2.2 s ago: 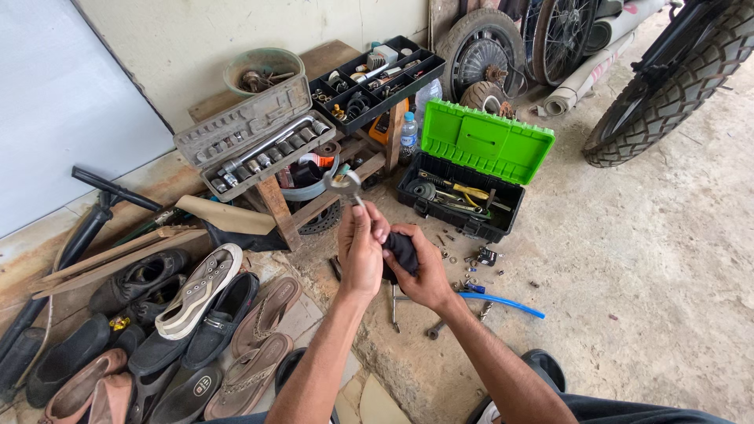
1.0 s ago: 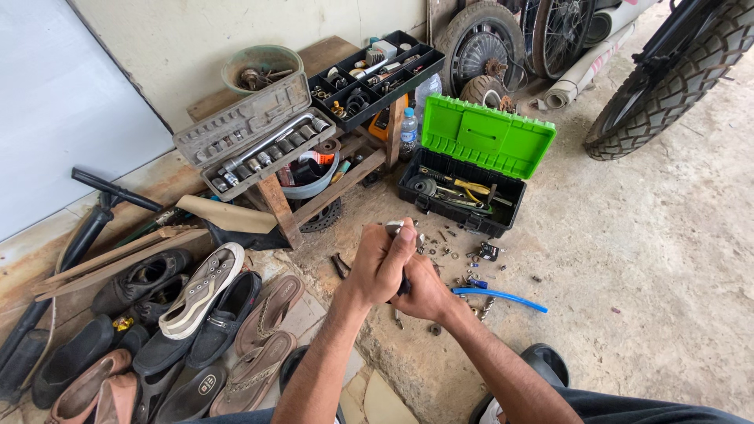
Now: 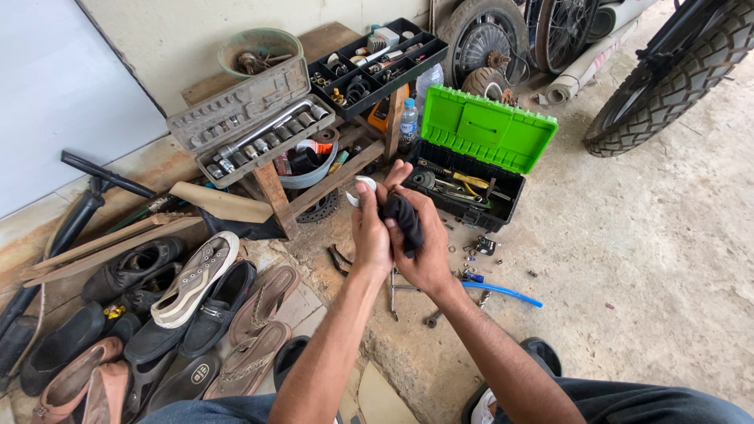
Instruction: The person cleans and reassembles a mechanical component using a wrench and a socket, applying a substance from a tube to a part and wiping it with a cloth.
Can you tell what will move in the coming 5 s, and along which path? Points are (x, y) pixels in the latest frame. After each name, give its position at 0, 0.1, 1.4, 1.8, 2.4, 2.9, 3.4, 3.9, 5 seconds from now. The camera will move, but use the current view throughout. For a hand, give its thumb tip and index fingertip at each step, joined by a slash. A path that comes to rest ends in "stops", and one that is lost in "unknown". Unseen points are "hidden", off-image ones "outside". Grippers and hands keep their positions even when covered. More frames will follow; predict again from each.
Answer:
silver open-end wrench: (369, 205) (366, 203) (358, 222) (422, 206) (469, 186) (467, 184) (464, 191) (468, 185) (452, 187)
black cloth: (404, 221) (403, 223) (428, 287) stops
left hand: (357, 186)/(400, 179) (352, 180)/(385, 191) (322, 185)/(343, 198) (385, 175)/(401, 187) (446, 179)/(439, 175) (447, 181)/(440, 178) (443, 190)/(437, 185) (430, 176)/(426, 171) (440, 216)/(436, 213)
right hand: (388, 219)/(400, 191) (387, 222)/(399, 193) (409, 224)/(396, 230) (455, 228)/(445, 229) (498, 201)/(492, 199) (495, 197)/(490, 197) (493, 201)/(488, 202) (486, 198)/(486, 192) (477, 252)/(477, 236)

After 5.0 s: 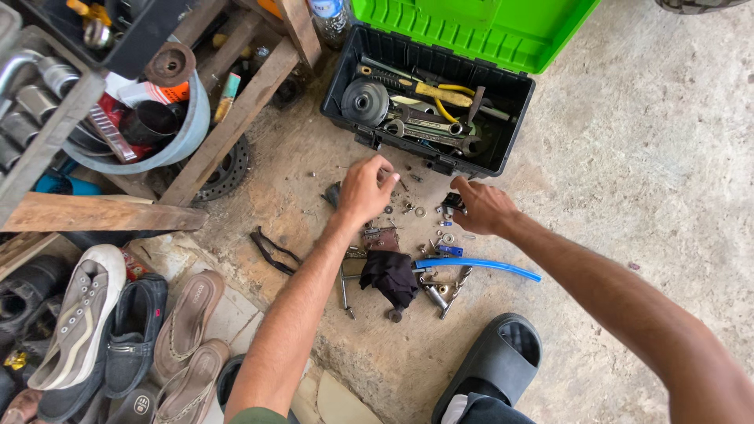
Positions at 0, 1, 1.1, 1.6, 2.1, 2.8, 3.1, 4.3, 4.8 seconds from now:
small black box-shaped component: (454, 203) (307, 277) (291, 285) (178, 200) outside hidden hidden hidden hidden
left hand: (398, 179)/(392, 175) (324, 293)/(289, 248) (299, 309)/(264, 270) (210, 233)/(108, 168) (145, 111)/(64, 53) (148, 104)/(94, 59) (143, 97)/(86, 57) (264, 193)/(253, 194) (337, 231)/(339, 224)
right hand: (456, 214)/(458, 188) (308, 297)/(306, 240) (286, 300)/(285, 246) (190, 217)/(197, 174) (100, 5)/outside outside outside (328, 197)/(331, 174) (384, 243)/(382, 215)

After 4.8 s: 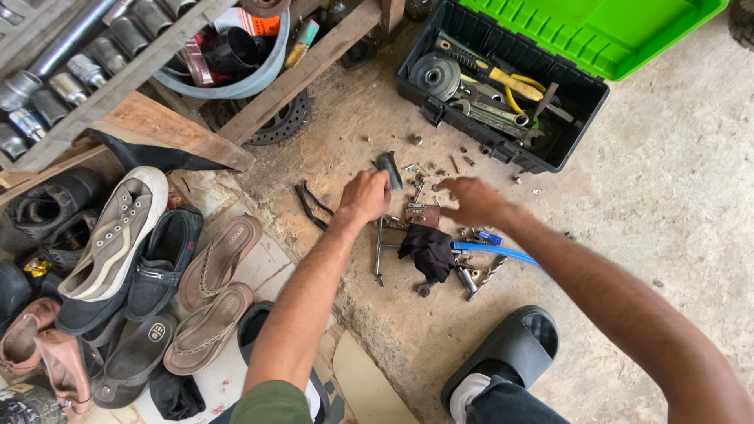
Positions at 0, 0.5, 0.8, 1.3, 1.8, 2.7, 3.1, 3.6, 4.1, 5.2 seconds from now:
black cloth: (428, 251) (418, 241) (458, 212) (508, 199) (416, 236) (379, 349) (415, 302) (545, 303) (326, 378) (402, 364)
T-handle socket wrench: (389, 246) (396, 246) (417, 253) (410, 230) (324, 366) outside outside (233, 299) outside outside
left hand: (380, 198)/(383, 191) (385, 253)/(389, 234) (389, 256)/(390, 243) (377, 232)/(373, 226) (354, 251)/(337, 234) (353, 318)/(336, 319) (355, 316)/(339, 318) (321, 251)/(314, 250) (324, 271)/(315, 264) (382, 385)/(380, 349)
right hand: (434, 214)/(433, 188) (428, 261)/(413, 249) (464, 213)/(463, 200) (499, 169)/(529, 168) (414, 265)/(454, 218) (386, 314)/(360, 308) (414, 265)/(401, 266) (531, 321)/(609, 238) (362, 341)/(304, 344) (387, 364)/(377, 336)

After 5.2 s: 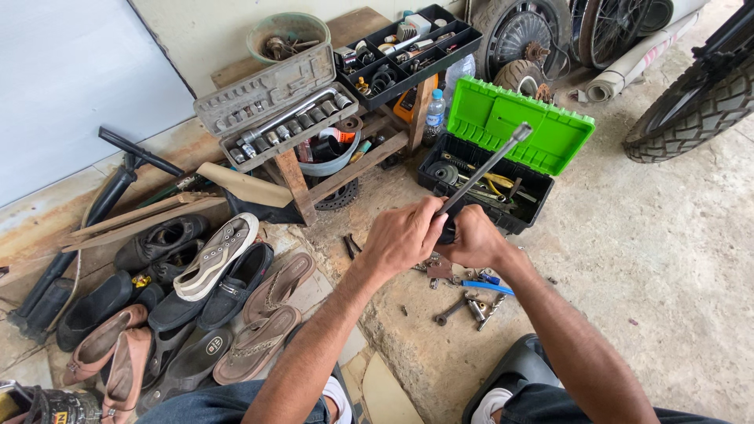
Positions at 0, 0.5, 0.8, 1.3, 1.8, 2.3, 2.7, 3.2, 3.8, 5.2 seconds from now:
black cloth: (448, 231) (493, 209) (487, 189) (427, 239) (428, 237) (464, 203) (493, 186) (505, 224) (477, 195) (526, 181)
T-handle socket wrench: (468, 185) (366, 132) (387, 144) (430, 182) (412, 195) (413, 237) (448, 207) (420, 177) (434, 219) (420, 217)
left hand: (442, 216)/(439, 208) (379, 166)/(379, 166) (397, 184)/(400, 179) (429, 217)/(423, 214) (413, 206)/(406, 197) (400, 204)/(424, 227) (436, 223)/(431, 233) (409, 199)/(415, 206) (429, 226)/(424, 226) (422, 213)/(433, 222)
right hand: (438, 243)/(433, 223) (466, 217)/(468, 185) (477, 202)/(478, 156) (429, 250)/(429, 211) (438, 248)/(429, 209) (455, 218)/(459, 181) (463, 198)/(480, 169) (489, 210)/(482, 195) (444, 192)/(462, 166) (555, 156)/(529, 157)

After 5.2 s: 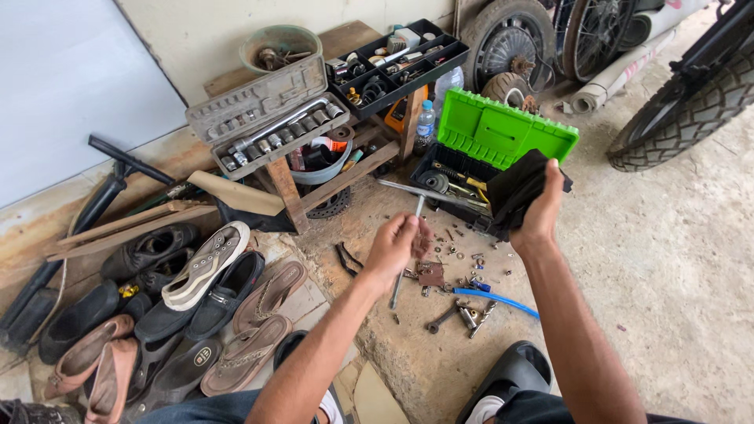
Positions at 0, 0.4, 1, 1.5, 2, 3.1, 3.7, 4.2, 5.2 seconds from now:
black cloth: (518, 188) (416, 191) (455, 226) (446, 211) (427, 250) (470, 221) (467, 264) (428, 297) (428, 297)
T-handle socket wrench: (415, 224) (394, 167) (374, 180) (424, 218) (383, 248) (439, 272) (387, 250) (408, 256) (489, 195)
left hand: (416, 220)/(427, 229) (396, 172)/(408, 169) (369, 163)/(382, 175) (423, 221)/(421, 226) (412, 261)/(400, 259) (439, 274)/(431, 273) (388, 253)/(385, 252) (413, 252)/(413, 243) (483, 181)/(488, 177)
right hand: (546, 165)/(520, 165) (405, 201)/(421, 163) (438, 229)/(437, 218) (422, 210)/(443, 176) (401, 279)/(399, 257) (465, 193)/(460, 218) (453, 257)/(466, 255) (451, 233)/(442, 245) (516, 183)/(519, 186)

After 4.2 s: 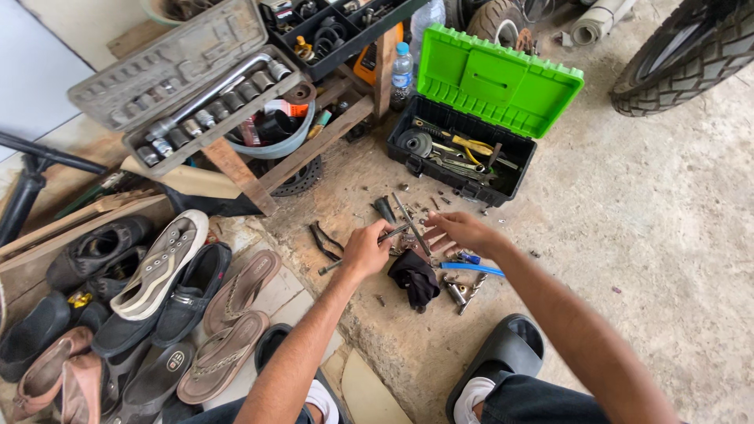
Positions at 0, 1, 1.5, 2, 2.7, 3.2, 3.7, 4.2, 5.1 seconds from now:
T-handle socket wrench: (389, 237) (479, 157) (484, 169) (480, 168) (478, 160) stops
small blue metal part: (469, 258) (469, 258) (469, 258) (469, 258) (469, 258) (467, 255) (461, 224) (455, 189) (373, 195)
left hand: (392, 239)/(392, 228) (471, 144)/(476, 138) (472, 154)/(477, 150) (469, 151)/(475, 145) (448, 178)/(448, 171) (435, 194)/(433, 190) (420, 207)/(417, 201) (452, 198)/(449, 173) (373, 205)/(371, 188)
right hand: (434, 214)/(425, 225) (509, 144)/(512, 147) (515, 159)/(525, 153) (507, 157)/(519, 165) (481, 189)/(481, 190) (477, 263)/(472, 252) (463, 232)/(468, 229) (465, 174)/(458, 188) (402, 174)/(404, 174)

